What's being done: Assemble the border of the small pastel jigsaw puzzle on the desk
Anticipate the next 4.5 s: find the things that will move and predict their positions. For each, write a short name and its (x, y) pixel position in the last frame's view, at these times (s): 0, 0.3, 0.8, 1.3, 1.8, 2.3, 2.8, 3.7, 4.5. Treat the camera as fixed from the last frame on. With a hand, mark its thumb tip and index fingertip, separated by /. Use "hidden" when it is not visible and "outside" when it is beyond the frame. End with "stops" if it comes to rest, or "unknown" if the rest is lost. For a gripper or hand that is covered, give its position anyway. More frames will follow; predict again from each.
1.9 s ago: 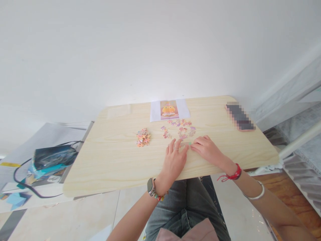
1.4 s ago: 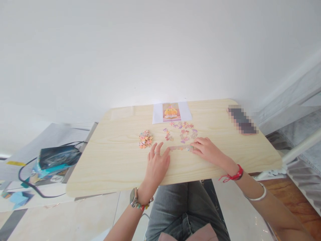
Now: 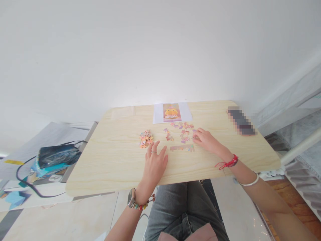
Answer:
mauve edge puzzle piece: (195, 137) (195, 137) (196, 137) (197, 153) (193, 153) stops
left hand: (165, 155)/(166, 148) (165, 155)/(167, 148) (166, 154)/(168, 148) (174, 157)/(176, 149) (175, 156)/(177, 149) (174, 156)/(175, 149) (173, 157)/(175, 149) (172, 157)/(174, 148) (180, 154)/(190, 148)
right hand: (195, 139)/(194, 139) (194, 138)/(194, 139) (197, 136)/(197, 137) (200, 155)/(200, 157) (195, 155)/(196, 158) (194, 156)/(192, 154) (193, 156)/(192, 155) (194, 155)/(192, 151) (195, 156)/(193, 157)

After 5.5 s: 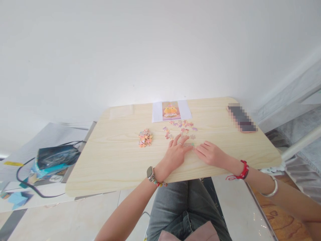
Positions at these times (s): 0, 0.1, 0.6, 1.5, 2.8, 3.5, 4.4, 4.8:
mauve edge puzzle piece: (194, 149) (200, 148) (198, 141) (177, 156) (173, 149) stops
left hand: (182, 152)/(193, 149) (183, 151)/(193, 149) (166, 147)/(175, 141) (165, 159)/(167, 154) (169, 154)/(172, 149) (169, 153)/(173, 149) (165, 149)/(166, 146) (162, 153)/(163, 149)
right hand: (200, 152)/(198, 154) (204, 150)/(202, 151) (203, 143)/(200, 144) (181, 159)/(180, 158) (175, 150)/(177, 151) (175, 150)/(176, 152) (197, 137)/(194, 137) (197, 139)/(196, 140)

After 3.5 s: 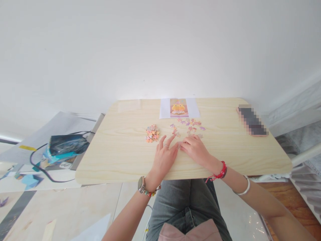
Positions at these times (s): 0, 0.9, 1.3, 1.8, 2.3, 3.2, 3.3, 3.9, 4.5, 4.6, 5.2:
mauve edge puzzle piece: hidden (201, 136) (204, 136) (207, 144) (209, 142) (188, 157) (184, 159) (180, 154) (179, 151) stops
left hand: (175, 150)/(179, 146) (171, 146)/(173, 143) (168, 149)/(170, 145) (172, 152)/(174, 148) (173, 151)/(175, 148) (172, 153)/(174, 150) (171, 153)/(172, 150) (171, 154)/(174, 150) (175, 156)/(179, 151) stops
right hand: (181, 147)/(182, 149) (205, 137)/(201, 136) (204, 138)/(203, 139) (208, 147)/(206, 143) (210, 145)/(208, 147) (190, 158)/(189, 160) (185, 162)/(185, 161) (183, 155)/(183, 155) (181, 151)/(183, 151) (181, 150)/(183, 151) (185, 149)/(183, 150)

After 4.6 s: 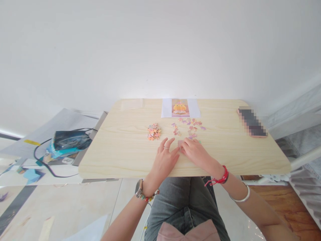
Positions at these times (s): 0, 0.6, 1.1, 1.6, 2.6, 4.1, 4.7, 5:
pink-grey edge puzzle piece: hidden hidden hidden hidden (189, 119) (199, 150) stops
left hand: (176, 154)/(181, 149) (176, 153)/(180, 149) (170, 143)/(173, 139) (167, 140)/(169, 136) (169, 139)/(171, 136) (176, 146)/(180, 140) stops
right hand: (181, 149)/(183, 150) (185, 148)/(184, 148) (202, 133)/(199, 135) (184, 130)/(182, 131) (189, 119)/(190, 121) (202, 149)/(202, 150) (201, 145)/(203, 148) (201, 146)/(203, 149)

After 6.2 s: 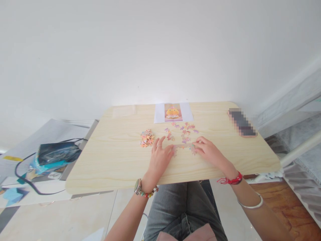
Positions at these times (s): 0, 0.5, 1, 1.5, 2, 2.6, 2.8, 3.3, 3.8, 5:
pink-purple puzzle piece: hidden hidden hidden hidden hidden hidden (187, 127) (191, 125) (197, 131) hidden
left hand: (171, 151)/(173, 147) (171, 151)/(173, 147) (169, 145)/(171, 141) (163, 149)/(164, 145) (165, 150)/(166, 146) (165, 151)/(167, 148) (164, 151)/(165, 147) (164, 150)/(165, 146) (163, 147)/(165, 144) (165, 150)/(166, 146)
right hand: (197, 149)/(192, 147) (195, 149)/(192, 149) (196, 140)/(192, 140) (186, 131)/(183, 132) (173, 138)/(172, 137) (181, 133)/(177, 133) (187, 130)/(186, 131) (190, 127)/(187, 128) (198, 129)/(196, 129) (184, 136)/(186, 135)

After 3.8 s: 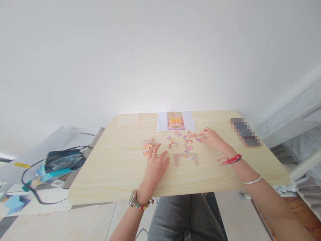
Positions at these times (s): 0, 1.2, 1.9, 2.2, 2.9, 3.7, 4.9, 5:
pastel pink puzzle piece: hidden (186, 138) (203, 160) (199, 146) (202, 153) (205, 157) (197, 166) (197, 166)
left hand: (166, 157)/(168, 153) (167, 159)/(168, 155) (172, 161)/(172, 156) (170, 160)/(171, 156) (170, 161)/(171, 157) (169, 162)/(170, 158) (187, 172)/(191, 167) (189, 172)/(193, 166)
right hand: (200, 138)/(198, 138) (186, 145)/(188, 144) (204, 163)/(204, 161) (199, 150)/(200, 148) (203, 155)/(202, 155) (207, 155)/(208, 158) (200, 166)/(201, 168) (200, 166)/(201, 167)

